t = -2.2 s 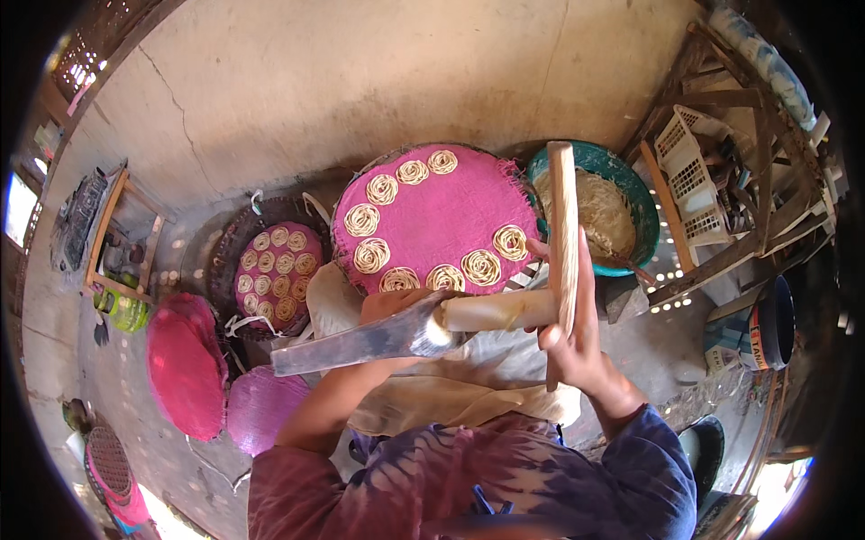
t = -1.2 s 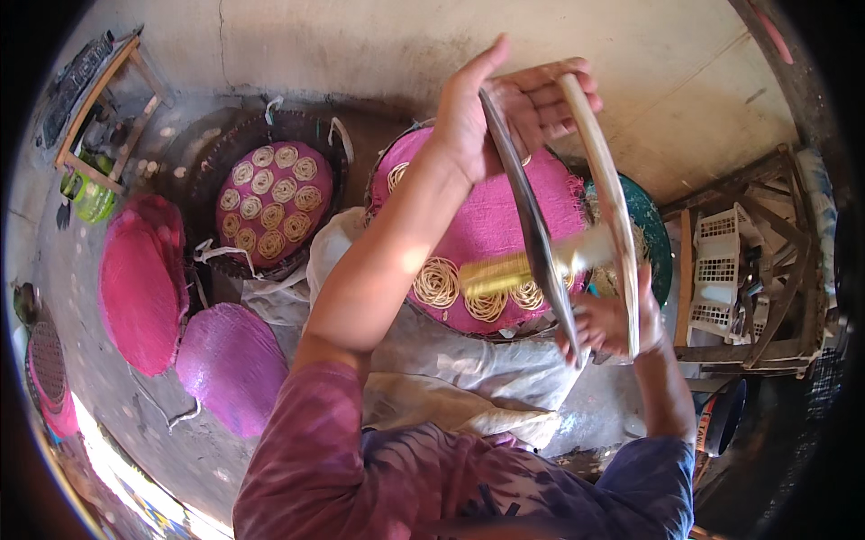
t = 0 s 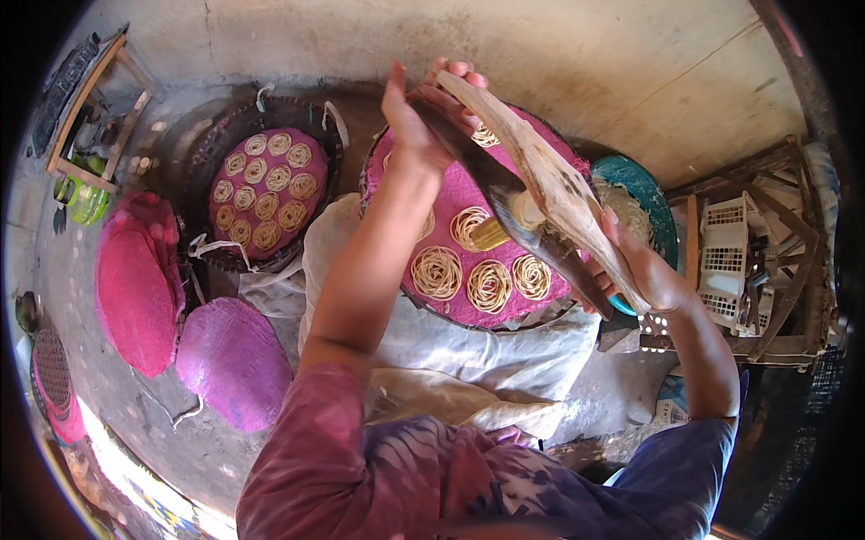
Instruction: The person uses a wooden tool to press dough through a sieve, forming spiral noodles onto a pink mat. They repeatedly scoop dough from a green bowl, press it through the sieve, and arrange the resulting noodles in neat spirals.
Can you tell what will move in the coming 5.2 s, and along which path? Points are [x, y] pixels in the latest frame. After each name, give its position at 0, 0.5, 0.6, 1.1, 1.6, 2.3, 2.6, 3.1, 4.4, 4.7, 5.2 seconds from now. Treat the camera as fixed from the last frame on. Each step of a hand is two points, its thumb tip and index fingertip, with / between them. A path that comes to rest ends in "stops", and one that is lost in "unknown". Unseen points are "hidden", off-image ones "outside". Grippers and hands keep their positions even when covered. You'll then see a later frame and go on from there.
wooden noodle press with brass cylinder: [538, 197] [555, 195] [560, 194] [578, 184] [594, 188] [508, 140] [488, 131] [501, 142] [573, 139] [574, 141] [533, 119]
left hand: [385, 62]/[435, 65] [461, 80]/[504, 101] [496, 137]/[500, 142] [501, 169]/[492, 184] [464, 244]/[471, 201] [381, 43]/[433, 35] [358, 39]/[398, 34] [369, 41]/[410, 38] [466, 203]/[462, 146] outside [415, 24]/[459, 27]
right hand: [611, 203]/[572, 255] [621, 214]/[580, 241] [621, 218]/[579, 236] [634, 214]/[591, 228] [648, 226]/[604, 229] [570, 139]/[535, 185] [553, 135]/[522, 151] [571, 151]/[540, 182] [624, 165]/[586, 197] [642, 161]/[586, 187] [581, 122]/[560, 166]

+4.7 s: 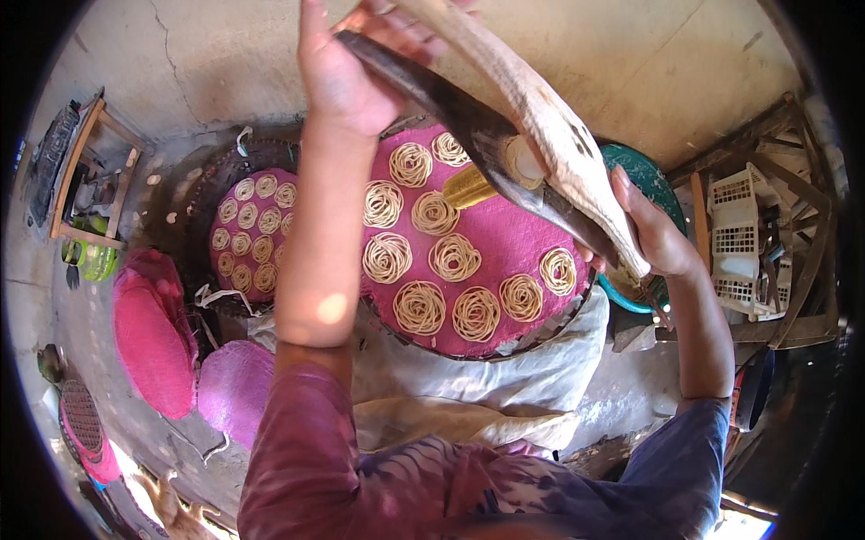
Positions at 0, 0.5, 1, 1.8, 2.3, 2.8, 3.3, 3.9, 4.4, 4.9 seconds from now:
wooden noodle press with brass cylinder: [534, 155] [499, 130] [507, 139] [540, 150] [573, 138] [543, 188] [549, 195] [561, 202] [570, 186] [562, 173]
left hand: [294, 1]/outside [363, 50]/[405, 45] [363, 46]/[404, 45] [506, 130]/[506, 159] [490, 173]/[476, 150] [406, 76]/[458, 86] [413, 97]/[454, 101] [438, 88]/[486, 102] [508, 147]/[519, 171] [508, 166]/[501, 190]
right hand: [620, 162]/[563, 199] [550, 125]/[537, 175] [566, 134]/[545, 165] [592, 167]/[562, 179] [622, 162]/[592, 190] [598, 198]/[577, 253] [601, 201]/[611, 276] [609, 219]/[601, 270] [626, 208]/[602, 258] [608, 195]/[583, 237]

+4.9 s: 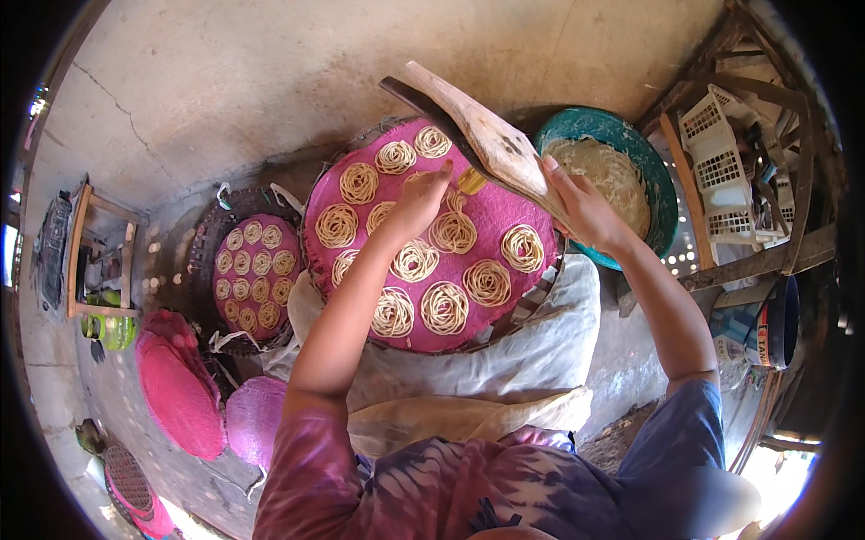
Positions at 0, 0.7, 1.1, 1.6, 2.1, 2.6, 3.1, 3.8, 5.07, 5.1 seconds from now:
wooden noodle press with brass cylinder: [497, 151] [492, 282] [405, 414] [398, 419] [396, 418] [394, 418] [413, 403] [390, 408] stops
left hand: [447, 160]/[455, 184] [475, 331]/[436, 264] [411, 405]/[407, 380] [401, 412]/[403, 399] [404, 418]/[403, 393] [406, 419]/[401, 392] [425, 415]/[418, 376] [404, 416]/[398, 381] [386, 404]/[388, 373] [385, 403]/[388, 373]
right hand: [547, 159]/[541, 208] [568, 310]/[539, 322] [492, 228]/[467, 222] [479, 226]/[463, 224] [479, 225]/[464, 223] [556, 191]/[558, 193] [511, 324]/[496, 326] [435, 195]/[429, 187] [439, 209]/[439, 201] [439, 211]/[439, 203]

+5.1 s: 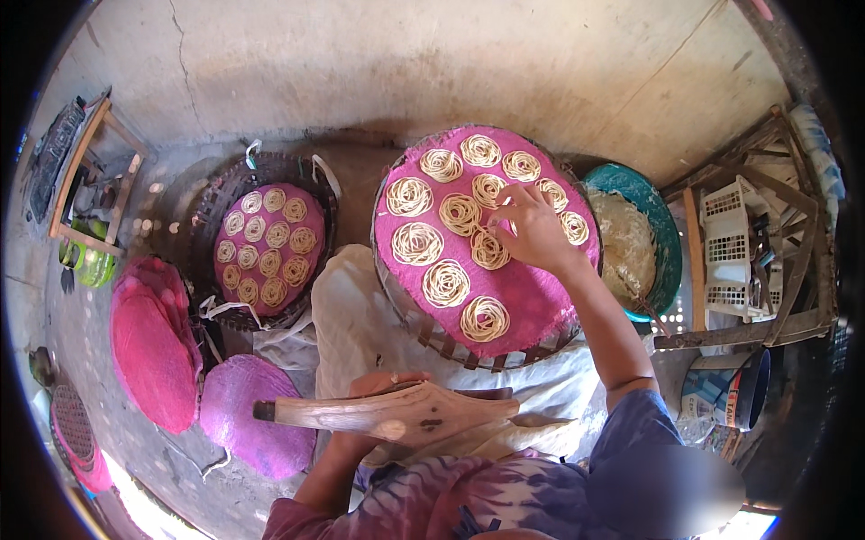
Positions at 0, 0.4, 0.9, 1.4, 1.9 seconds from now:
right hand: [496, 230]/[497, 222] [489, 228]/[490, 220] [490, 223]/[492, 216] [496, 211]/[501, 209] [489, 209]/[486, 206]

